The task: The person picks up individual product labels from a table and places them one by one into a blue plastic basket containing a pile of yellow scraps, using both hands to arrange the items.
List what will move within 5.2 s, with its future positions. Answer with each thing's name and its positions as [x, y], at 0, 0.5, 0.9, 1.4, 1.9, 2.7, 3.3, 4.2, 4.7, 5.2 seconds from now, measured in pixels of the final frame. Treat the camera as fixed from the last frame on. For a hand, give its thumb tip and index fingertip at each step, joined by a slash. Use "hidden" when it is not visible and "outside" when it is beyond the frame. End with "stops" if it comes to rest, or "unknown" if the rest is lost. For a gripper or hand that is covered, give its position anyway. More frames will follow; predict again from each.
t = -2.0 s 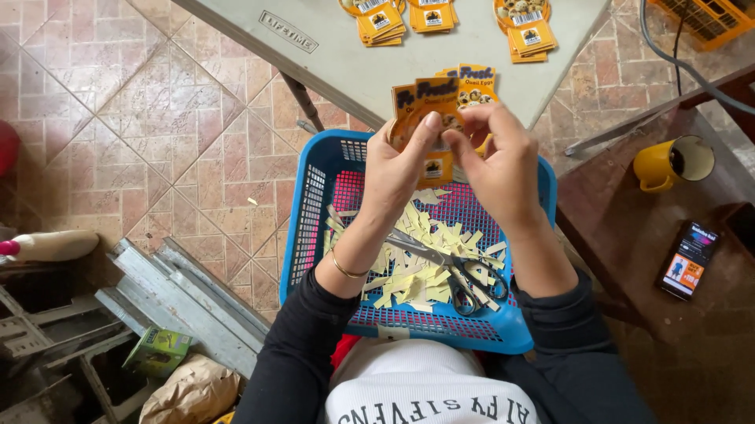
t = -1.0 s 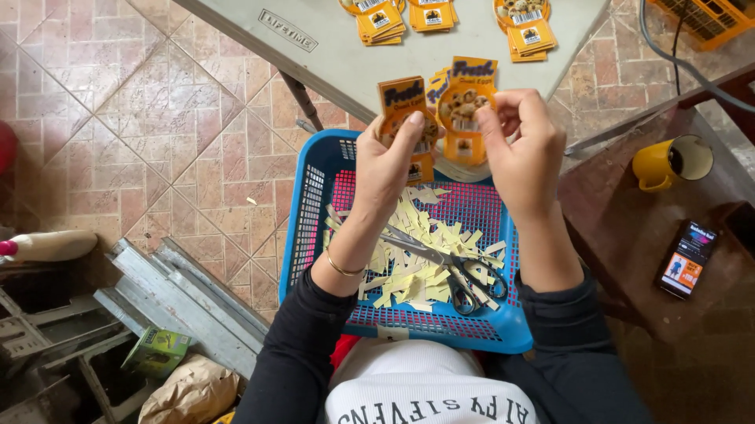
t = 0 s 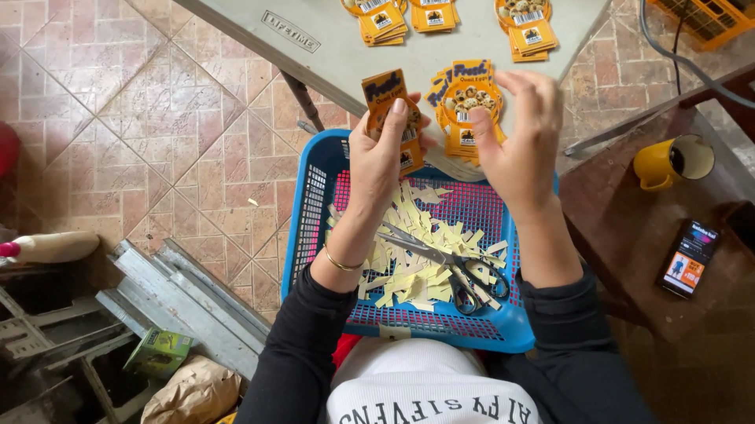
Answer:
stack of orange quail egg labels: [393, 120] [392, 117] [394, 118] [398, 119] [397, 118] [394, 115] [393, 114] [395, 117] [405, 162] [423, 218]
left hand: [401, 105]/[418, 99] [401, 103]/[418, 103] [404, 104]/[422, 102] [406, 105]/[424, 104] [408, 102]/[423, 102] [403, 102]/[418, 100] [404, 104]/[421, 102] [408, 106]/[418, 102] [420, 152]/[428, 148] [439, 207]/[435, 212]
right hand: [472, 112]/[497, 77] [452, 119]/[480, 68] [433, 140]/[469, 79] [446, 121]/[474, 75] [500, 133]/[514, 96] [498, 140]/[507, 118] [503, 144]/[500, 128] [506, 152]/[504, 135] [522, 162]/[529, 153] [443, 209]/[446, 202]

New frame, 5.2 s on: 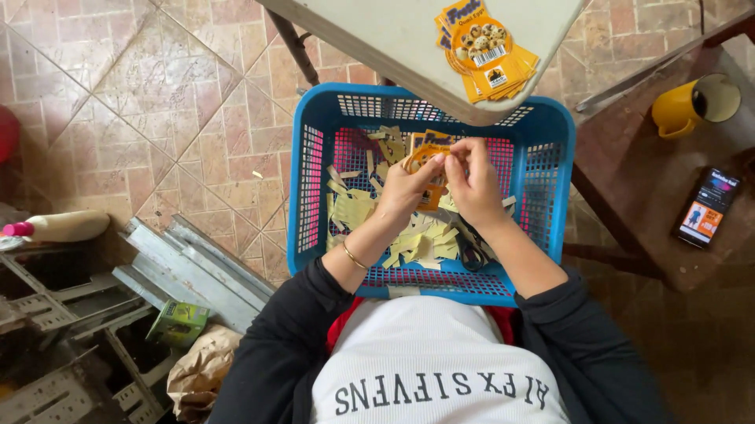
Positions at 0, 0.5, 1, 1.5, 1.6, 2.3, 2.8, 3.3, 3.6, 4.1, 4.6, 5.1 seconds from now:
right hand: [451, 156]/[454, 149] [456, 159]/[464, 154] [473, 147]/[491, 138] [455, 160]/[460, 153] [470, 157]/[477, 154] [457, 161]/[461, 155] [463, 150]/[476, 148] [477, 159]/[488, 154] [477, 151]/[493, 144] [470, 158]/[483, 151] [448, 161]/[459, 157] [471, 167]/[480, 159]

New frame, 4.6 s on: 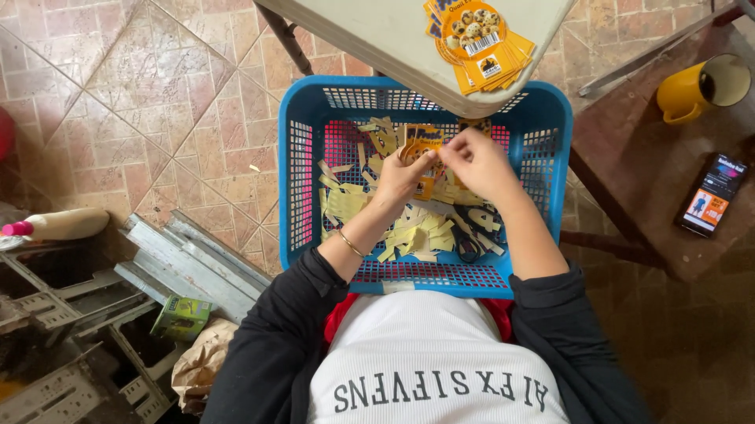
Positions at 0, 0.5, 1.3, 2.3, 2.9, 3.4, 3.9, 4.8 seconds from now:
right hand: [439, 156]/[451, 150] [464, 160]/[473, 152] [441, 163]/[447, 158] [459, 158]/[464, 155] [442, 168]/[444, 160] [461, 151]/[474, 144] [467, 154]/[478, 145] [471, 151]/[487, 141]

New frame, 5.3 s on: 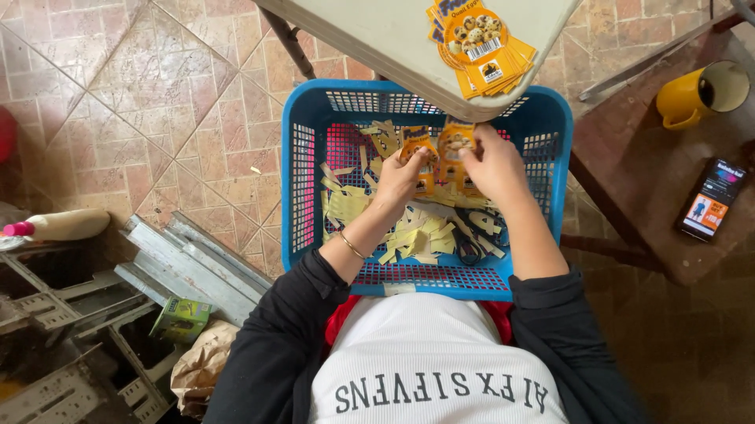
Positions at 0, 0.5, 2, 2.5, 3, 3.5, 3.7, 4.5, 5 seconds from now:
stack of orange quail egg labels: [419, 155] [425, 159] [453, 161] [438, 146] stops
left hand: [426, 149]/[428, 155] [427, 155]/[436, 159] [444, 158]/[423, 127] [419, 144]/[419, 133] [410, 158]/[417, 128] [409, 160]/[423, 124] stops
right hand: [460, 155]/[469, 143] [438, 171]/[445, 160] [451, 165]/[456, 146] [454, 162]/[454, 153] [461, 164]/[448, 141] [463, 162]/[447, 129] [463, 162]/[438, 127] [466, 159]/[447, 138] [460, 161]/[449, 145]

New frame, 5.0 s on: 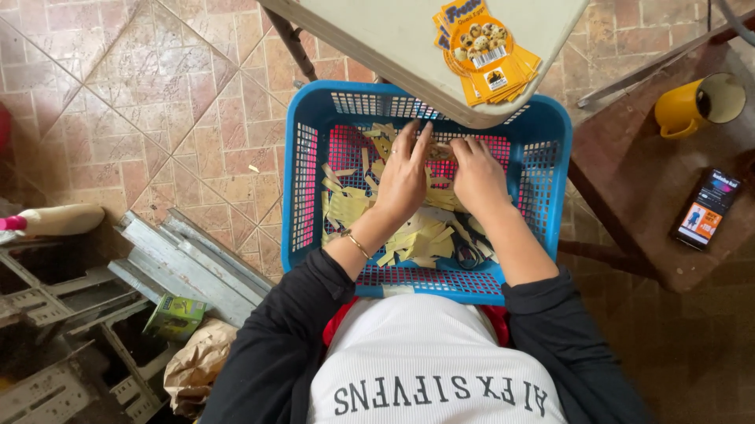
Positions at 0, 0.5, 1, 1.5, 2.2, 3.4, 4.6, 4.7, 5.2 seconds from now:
stack of orange quail egg labels: [440, 151] [417, 160] [407, 168] [418, 179] stops
left hand: [418, 158]/[431, 124] [412, 140]/[420, 117] [380, 123]/[424, 140] [409, 129]/[448, 150] [416, 141]/[438, 151] stops
right hand: [462, 162]/[452, 146] [422, 189]/[416, 177] [414, 185]/[436, 155] [407, 230]/[426, 171] [406, 223]/[424, 171] [410, 214]/[419, 167] [404, 226]/[412, 155] stops

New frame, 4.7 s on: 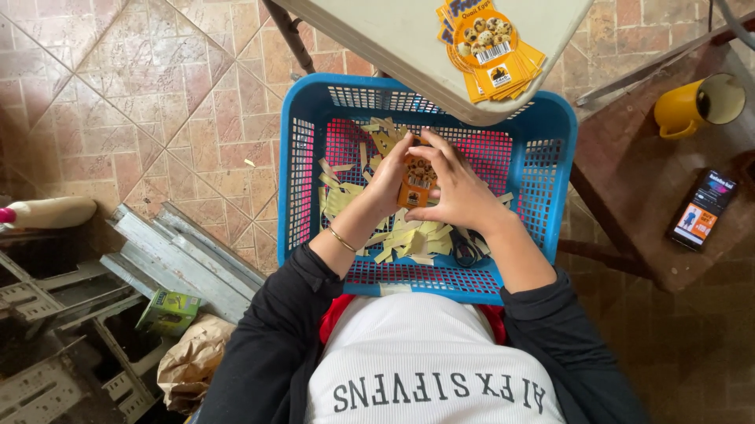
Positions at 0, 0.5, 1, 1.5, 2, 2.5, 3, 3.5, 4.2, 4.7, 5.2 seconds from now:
stack of orange quail egg labels: [419, 174] [419, 175] [419, 175] [418, 176] [417, 176] [417, 173] [429, 174] [430, 171] [395, 152] [350, 149] [349, 147]
left hand: [413, 133]/[436, 147] [412, 135]/[436, 151] [412, 139]/[434, 150] [411, 134]/[436, 149] [409, 132]/[437, 154] [405, 133]/[434, 157] [427, 139]/[449, 155] [420, 157]/[429, 150] [379, 143]/[388, 135] [334, 150]/[337, 141] [335, 159]/[336, 143]
right hand: [404, 225]/[412, 154] [404, 225]/[412, 153] [405, 222]/[413, 161] [403, 222]/[414, 162] [402, 227]/[415, 157] [404, 216]/[417, 153] [442, 161]/[436, 154] [451, 159]/[446, 154] [437, 167]/[437, 157] [423, 195]/[431, 167] [423, 194]/[430, 168]

